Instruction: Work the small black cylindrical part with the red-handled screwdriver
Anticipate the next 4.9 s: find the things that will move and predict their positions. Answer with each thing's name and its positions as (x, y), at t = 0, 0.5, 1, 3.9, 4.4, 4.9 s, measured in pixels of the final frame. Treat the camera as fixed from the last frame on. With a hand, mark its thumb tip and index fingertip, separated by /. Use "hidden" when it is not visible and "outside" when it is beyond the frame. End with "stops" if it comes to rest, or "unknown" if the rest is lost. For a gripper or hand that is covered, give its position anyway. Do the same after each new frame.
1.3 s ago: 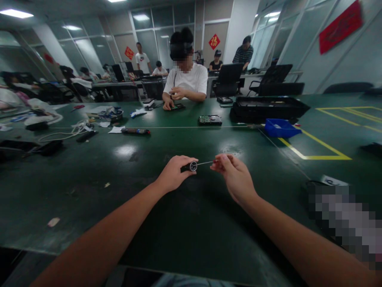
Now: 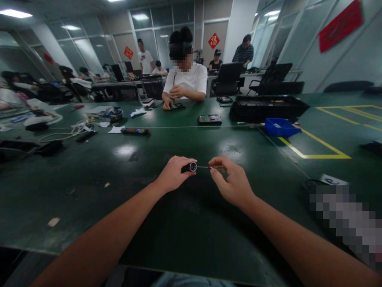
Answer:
red-handled screwdriver: (211, 167) (210, 168) (215, 165) (217, 159) stops
right hand: (212, 167)/(209, 166) (214, 163)/(211, 161) (222, 153)/(218, 159) (221, 154)/(219, 156) stops

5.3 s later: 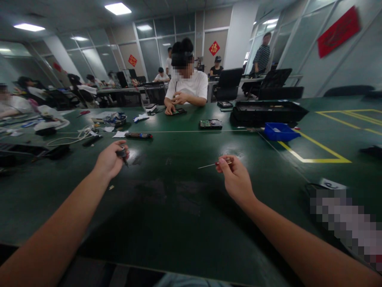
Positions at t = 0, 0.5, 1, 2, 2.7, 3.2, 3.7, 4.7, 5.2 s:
red-handled screwdriver: (217, 163) (214, 164) (213, 169) (209, 170) (207, 170) (207, 171) (212, 165) (211, 166) (210, 170)
black cylindrical part with silver rim: (122, 154) (188, 167) (187, 170) (189, 171) (187, 170) (187, 169) (190, 170) stops
left hand: (123, 150)/(124, 142) (187, 172)/(194, 162) (190, 174)/(195, 164) (193, 175)/(197, 165) (192, 174)/(195, 165) (192, 175)/(195, 164) stops
right hand: (220, 159)/(219, 160) (218, 161)/(216, 160) (217, 163)/(215, 165) (209, 166)/(220, 179) (207, 174)/(204, 170) (210, 173)/(202, 172) (219, 158)/(215, 161) (217, 160)/(214, 162) (209, 168)/(212, 170)

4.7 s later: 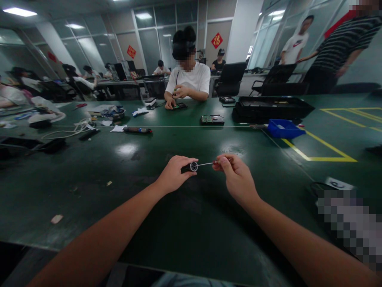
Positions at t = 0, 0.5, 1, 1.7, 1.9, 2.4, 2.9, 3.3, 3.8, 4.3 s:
red-handled screwdriver: (214, 163) (213, 167) (212, 170) (216, 162) (219, 165) (219, 161) (219, 164) (221, 162) (227, 161) (224, 164)
black cylindrical part with silver rim: (190, 167) (192, 168) (192, 168) (192, 168) (193, 169) (192, 168) (191, 168) (185, 161) (196, 169) (190, 168)
left hand: (195, 173)/(198, 160) (196, 174)/(199, 162) (196, 174)/(200, 162) (195, 173)/(201, 163) (195, 173)/(201, 163) (195, 174)/(199, 163) (194, 173)/(197, 163) (193, 165)/(190, 157) (201, 173)/(202, 169) (198, 172)/(194, 169)
right hand: (221, 156)/(217, 159) (213, 165)/(215, 167) (215, 167)/(209, 167) (225, 154)/(219, 158) (225, 153)/(222, 160) (228, 154)/(223, 158) (224, 157)/(221, 161) (227, 155)/(224, 158) (236, 155)/(230, 157) (231, 157)/(225, 160)

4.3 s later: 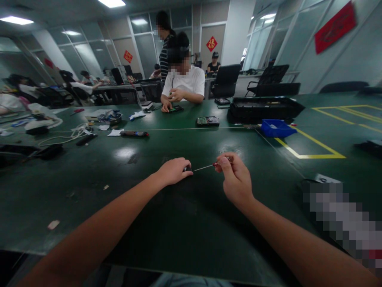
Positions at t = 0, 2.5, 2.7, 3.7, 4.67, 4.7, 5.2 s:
red-handled screwdriver: (215, 164) (212, 167) (212, 167) (212, 169) (208, 164) stops
black cylindrical part with silver rim: hidden (36, 167) (71, 155) (189, 174) (186, 168) stops
left hand: (193, 173)/(190, 170) (44, 161)/(38, 155) (74, 153)/(73, 144) (188, 178)/(195, 169) (191, 174)/(193, 163) stops
right hand: (222, 157)/(217, 160) (216, 160)/(212, 163) (216, 160)/(212, 163) (214, 160)/(212, 165) (212, 160)/(212, 163) (211, 160)/(212, 166) (207, 166)/(207, 166)

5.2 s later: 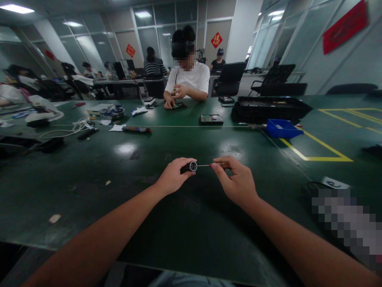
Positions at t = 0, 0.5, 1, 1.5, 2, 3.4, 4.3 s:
red-handled screwdriver: (213, 165) (212, 167) (213, 161) (219, 163) (214, 162) (221, 162) (218, 164)
black cylindrical part with silver rim: (190, 167) (190, 166) (189, 164) (192, 167) (191, 167) (192, 166) (186, 160)
left hand: (194, 172)/(197, 161) (194, 172)/(198, 162) (193, 170)/(196, 158) (196, 173)/(199, 162) (195, 172)/(198, 161) (195, 171)/(198, 160) (192, 164)/(191, 153)
right hand: (213, 165)/(213, 165) (215, 164)/(209, 160) (222, 154)/(216, 157) (226, 152)/(222, 157) (218, 157)/(217, 161) (228, 153)/(223, 157) (223, 156)/(220, 159)

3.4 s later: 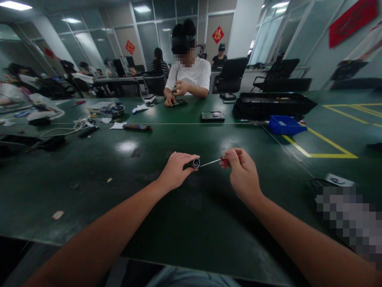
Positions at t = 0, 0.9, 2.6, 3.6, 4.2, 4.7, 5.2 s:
black cylindrical part with silver rim: (193, 163) (188, 157) (98, 146) hidden hidden hidden hidden
black cylindrical part with silver rim: hidden hidden hidden hidden hidden (100, 146) (181, 152)
left hand: (196, 168)/(200, 157) (193, 162)/(193, 150) (97, 136)/(102, 140) unknown
right hand: (230, 150)/(225, 154) (224, 153)/(221, 156) (229, 154)/(225, 155) (226, 155)/(222, 157) (224, 156)/(220, 158) stops

